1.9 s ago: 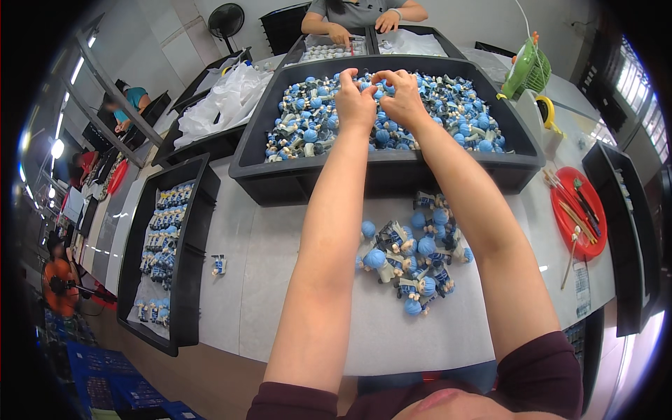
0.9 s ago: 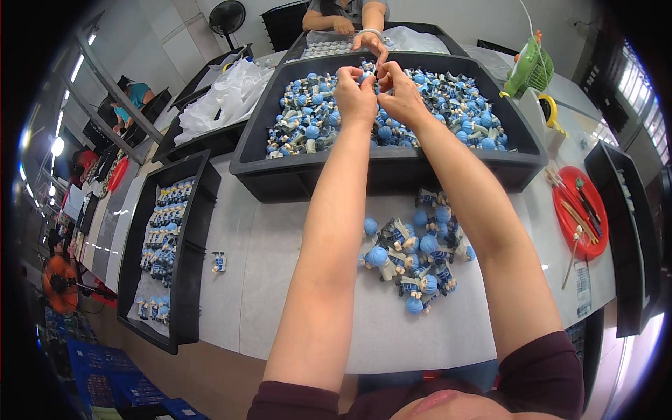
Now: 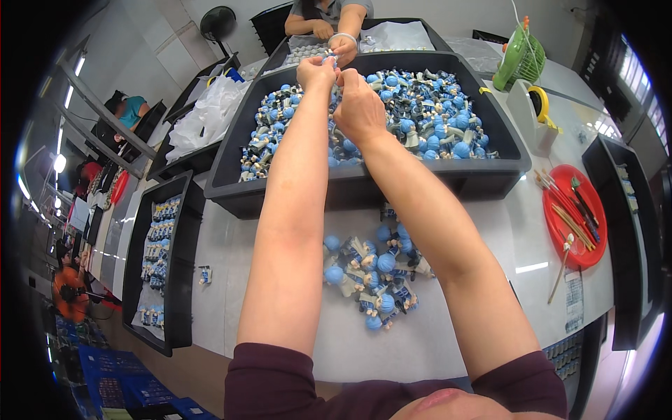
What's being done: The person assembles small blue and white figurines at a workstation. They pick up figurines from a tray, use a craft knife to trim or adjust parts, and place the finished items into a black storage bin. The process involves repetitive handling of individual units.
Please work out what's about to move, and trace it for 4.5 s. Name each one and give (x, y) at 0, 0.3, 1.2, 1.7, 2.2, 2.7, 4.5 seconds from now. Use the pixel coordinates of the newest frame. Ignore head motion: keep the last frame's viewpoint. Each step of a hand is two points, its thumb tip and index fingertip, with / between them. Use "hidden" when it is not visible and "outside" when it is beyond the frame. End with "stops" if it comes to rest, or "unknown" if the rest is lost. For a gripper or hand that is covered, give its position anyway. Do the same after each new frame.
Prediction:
blue and white figurine: (330, 58) (306, 21) stops
left hand: (333, 58)/(322, 60) (327, 48)/(313, 44) (382, 372)/(388, 359) (428, 349)/(432, 337) (421, 347)/(426, 335) stops
right hand: (345, 93)/(342, 82) (344, 96)/(339, 83) (369, 159)/(353, 147) (466, 215)/(468, 196) (463, 218)/(464, 205) stops

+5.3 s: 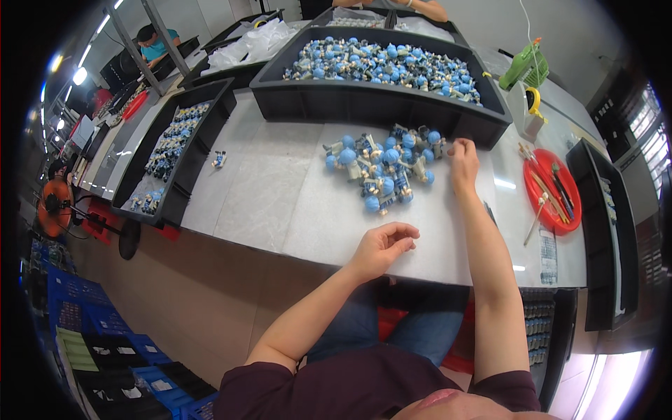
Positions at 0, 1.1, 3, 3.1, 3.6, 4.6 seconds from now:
blue and white figurine: (352, 163) (319, 161) (356, 80) (355, 74) (354, 31) (337, 46)
left hand: (408, 243)/(415, 234) (309, 170)/(307, 140) (348, 86)/(349, 63) (348, 80)/(349, 57) (355, 37)/(356, 18) (335, 51)/(334, 35)
right hand: (457, 144)/(455, 142) (357, 176)/(350, 168) (367, 83)/(357, 71) (367, 77)/(357, 66) (368, 18)/(359, 28) (353, 32)/(343, 43)

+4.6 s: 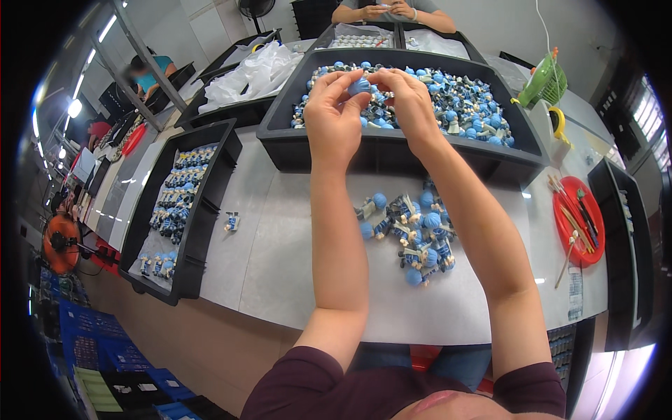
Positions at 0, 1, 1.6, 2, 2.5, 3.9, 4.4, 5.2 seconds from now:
blue and white figurine: (365, 86) (370, 94) (376, 95) (377, 93) (381, 93) (462, 235) (453, 228) (441, 222)
left hand: (364, 94)/(361, 73) (364, 102)/(362, 82) (371, 100)/(375, 81) (372, 100)/(377, 80) (375, 101)/(382, 80) (447, 227)/(453, 209) (441, 228)/(447, 213) (430, 220)/(437, 206)
right hand: (386, 69)/(372, 81) (387, 92)/(377, 91) (381, 85)/(377, 82) (379, 84)/(378, 80) (387, 82)/(383, 81) (467, 263)/(487, 241) (470, 265)/(487, 249) (467, 266)/(482, 248)

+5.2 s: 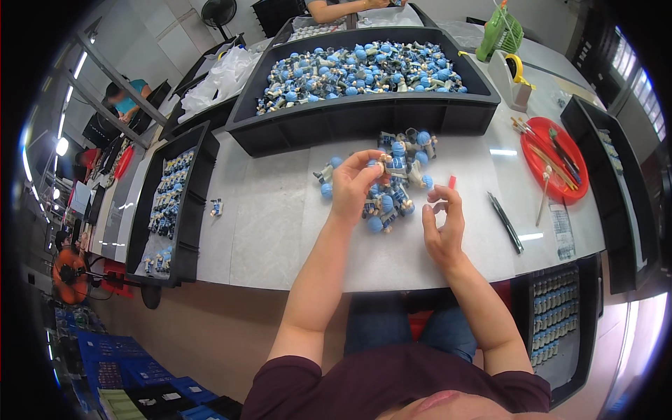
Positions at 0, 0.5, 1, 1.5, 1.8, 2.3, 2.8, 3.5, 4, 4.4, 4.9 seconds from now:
blue and white figurine: (390, 168) (389, 171) (404, 188) (414, 184) (415, 187) (417, 188) (416, 181) (411, 185) stops
left hand: (378, 168)/(384, 155) (377, 167)/(383, 155) (398, 188)/(403, 177) (408, 194)/(410, 175) (406, 196)/(411, 179) (407, 192)/(414, 174) (399, 179)/(406, 162) stops
right hand: (428, 208)/(437, 187) (428, 207)/(436, 187) (437, 206)/(449, 188) (440, 206)/(457, 187) (436, 206)/(453, 185) (434, 204)/(446, 179) (425, 202)/(439, 181) (419, 205)/(434, 186) (415, 208)/(432, 189) (413, 210)/(427, 192) (414, 210)/(424, 188)

